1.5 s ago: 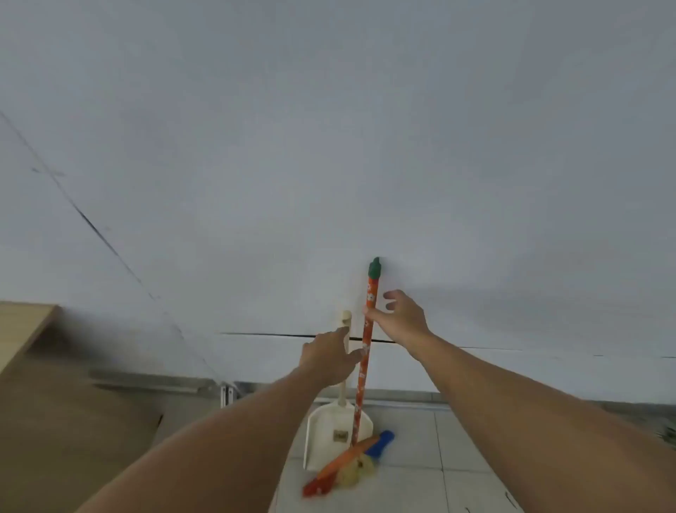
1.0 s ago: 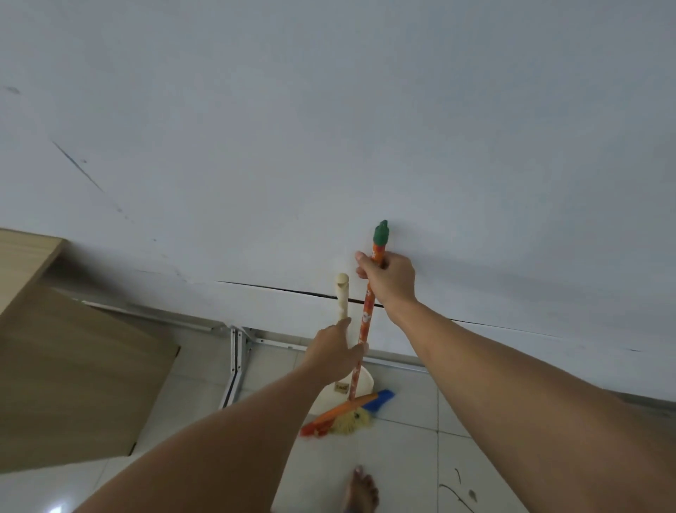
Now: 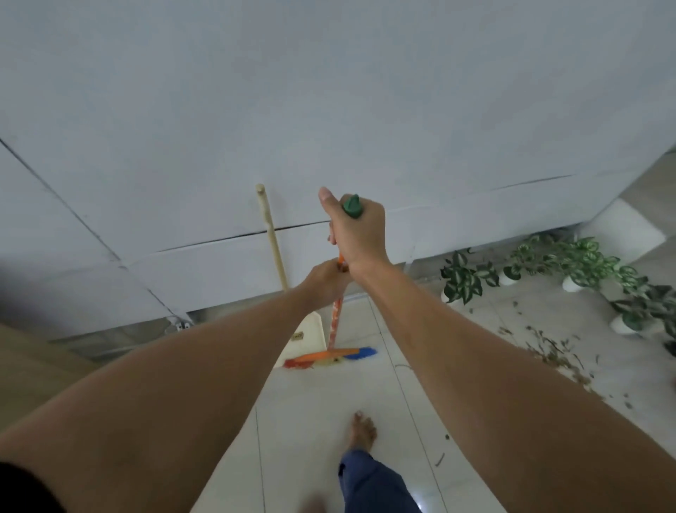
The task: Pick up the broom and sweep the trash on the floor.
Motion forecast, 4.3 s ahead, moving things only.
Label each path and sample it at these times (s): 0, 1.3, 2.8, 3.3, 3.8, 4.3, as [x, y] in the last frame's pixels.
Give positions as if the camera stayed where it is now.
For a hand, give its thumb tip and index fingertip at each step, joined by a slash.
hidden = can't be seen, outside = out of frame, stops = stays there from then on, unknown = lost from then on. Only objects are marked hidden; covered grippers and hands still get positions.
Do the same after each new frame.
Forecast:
orange broom with multicolored bristles: [338, 301] outside outside outside outside outside
left hand: [349, 263]/[356, 267] outside outside outside outside outside
right hand: [325, 189]/[340, 230] outside outside outside outside outside

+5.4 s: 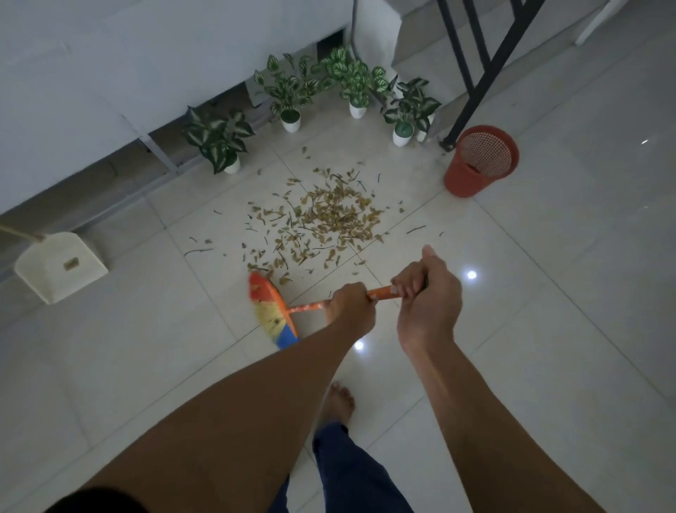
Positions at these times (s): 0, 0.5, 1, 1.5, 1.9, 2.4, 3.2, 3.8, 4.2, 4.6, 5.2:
orange broom with multicolored bristles: [327, 305] [260, 308] [222, 261] [78, 232] [91, 217] [153, 233] [187, 189] [168, 183] [156, 156] [197, 153] [192, 128]
pile of dry leaves and twigs: [322, 219] [311, 213] [222, 193] [130, 160] [130, 160] [236, 191] [306, 196] [306, 196] [306, 196] [279, 174] [208, 94]
left hand: [371, 297]/[367, 305] [312, 294]/[304, 305] [305, 246]/[293, 260] [165, 245]/[149, 255] [191, 229]/[177, 236] [238, 249]/[231, 253] [268, 204]/[258, 212] [220, 212]/[216, 217] [219, 191]/[215, 193] [251, 199]/[247, 200] [243, 169]/[232, 172]
right hand: [420, 253]/[417, 292] [351, 238]/[339, 286] [308, 158]/[296, 209] [115, 184]/[94, 221] [137, 150]/[93, 182] [198, 185]/[151, 216] [274, 115]/[247, 146] [217, 165]/[195, 173] [208, 131]/[188, 141] [239, 144]/[207, 139] [235, 115]/[216, 119]

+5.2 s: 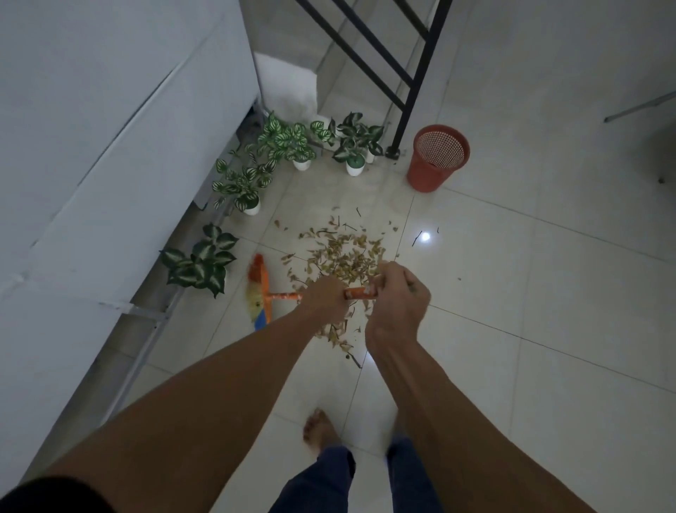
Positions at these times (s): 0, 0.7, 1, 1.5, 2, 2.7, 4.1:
orange broom with multicolored bristles: [302, 296] [355, 322] [355, 346] [437, 400] [475, 481] outside [478, 479]
pile of dry leaves and twigs: [343, 264] [353, 277] [358, 287] [398, 319] [337, 268] stops
left hand: [343, 298]/[338, 308] [396, 328]/[393, 334] [402, 344]/[394, 340] [473, 384]/[459, 384] [494, 434]/[480, 432] outside [511, 504]/[495, 501]
right hand: [379, 269]/[381, 287] [452, 315]/[447, 336] [486, 341]/[485, 359] [573, 406]/[578, 444] [609, 457]/outside outside outside

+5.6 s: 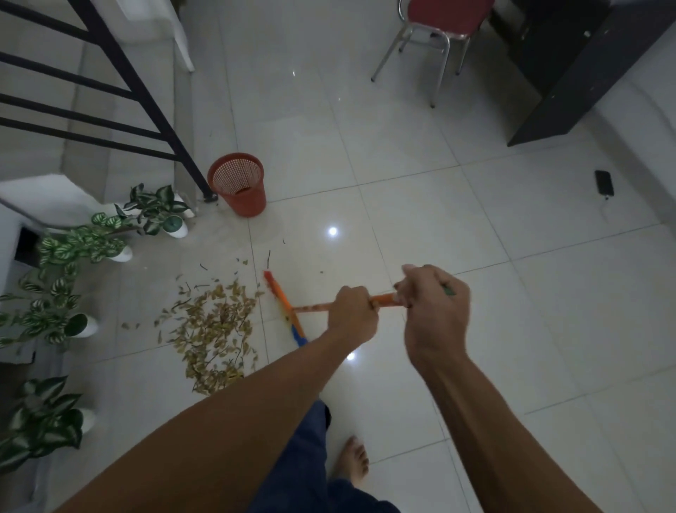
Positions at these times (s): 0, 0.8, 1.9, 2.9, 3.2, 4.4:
orange broom with multicolored bristles: [328, 307] [317, 194] [274, 178] [196, 150] [156, 176] [67, 184]
pile of dry leaves and twigs: [213, 331] [213, 331] [223, 189] [125, 184] [91, 195] [63, 201]
left hand: [371, 301]/[365, 306] [363, 201]/[358, 210] [307, 185]/[304, 194] [235, 147]/[236, 159] [199, 174]/[204, 186] [115, 193]/[120, 195]
right hand: [406, 271]/[408, 301] [376, 139]/[375, 163] [300, 115]/[317, 129] [194, 85]/[207, 100] [141, 105]/[155, 113] [34, 140]/[46, 118]

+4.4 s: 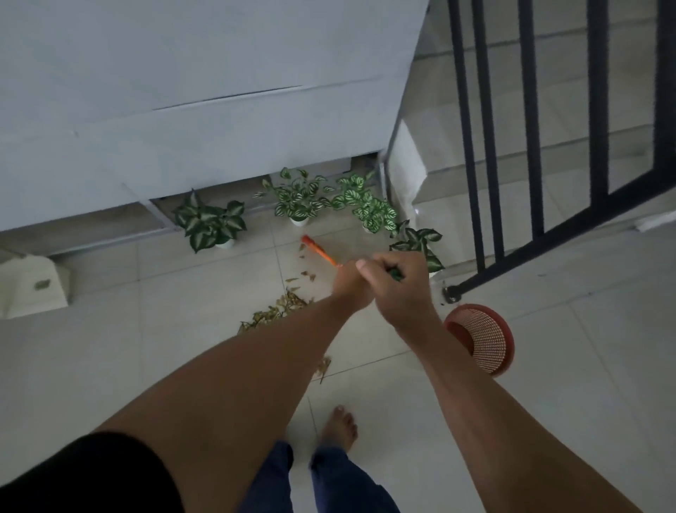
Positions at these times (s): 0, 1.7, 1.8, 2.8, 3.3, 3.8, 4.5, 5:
orange broom with multicolored bristles: [346, 269] [310, 302] [310, 302] [281, 337] [284, 387] [287, 435] [286, 479] outside
pile of dry leaves and twigs: [283, 317] [283, 317] [283, 317] [240, 361] [217, 409] [217, 409] [217, 409] [230, 418]
right hand: [361, 265]/[382, 287] [316, 305]/[342, 317] [332, 300]/[363, 320] [290, 345]/[307, 366] unknown

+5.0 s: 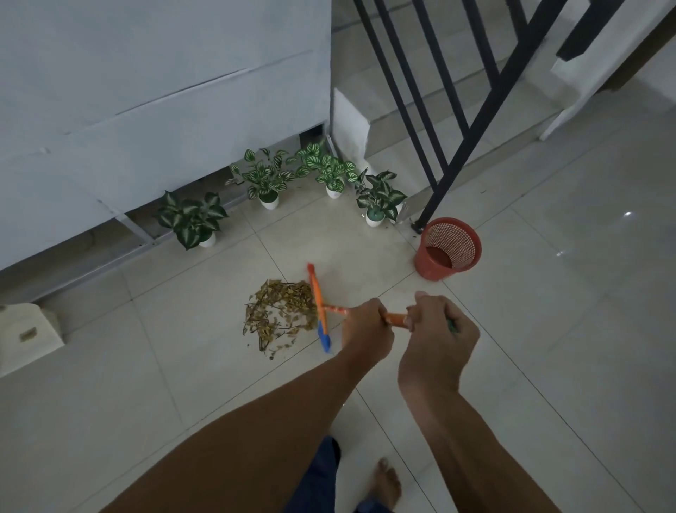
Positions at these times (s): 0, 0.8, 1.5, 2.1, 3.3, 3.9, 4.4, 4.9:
orange broom with multicolored bristles: [349, 312] [387, 370] [358, 306] [277, 282] [336, 291] [262, 314] [208, 357] [200, 341]
pile of dry leaves and twigs: [281, 312] [300, 345] [282, 314] [274, 304] stops
left hand: [382, 321]/[384, 321] [417, 358]/[415, 366] [397, 305]/[389, 306] [330, 259]/[320, 266] [351, 275]/[354, 277] [298, 284]/[291, 288] [262, 325]/[263, 331] [261, 314]/[254, 323]
right hand: [421, 299]/[416, 327] [480, 370]/[477, 400] [441, 281]/[437, 305] [347, 202]/[361, 215] [367, 218]/[393, 228] [307, 222]/[335, 229] [243, 288]/[243, 312] [248, 279]/[251, 302]

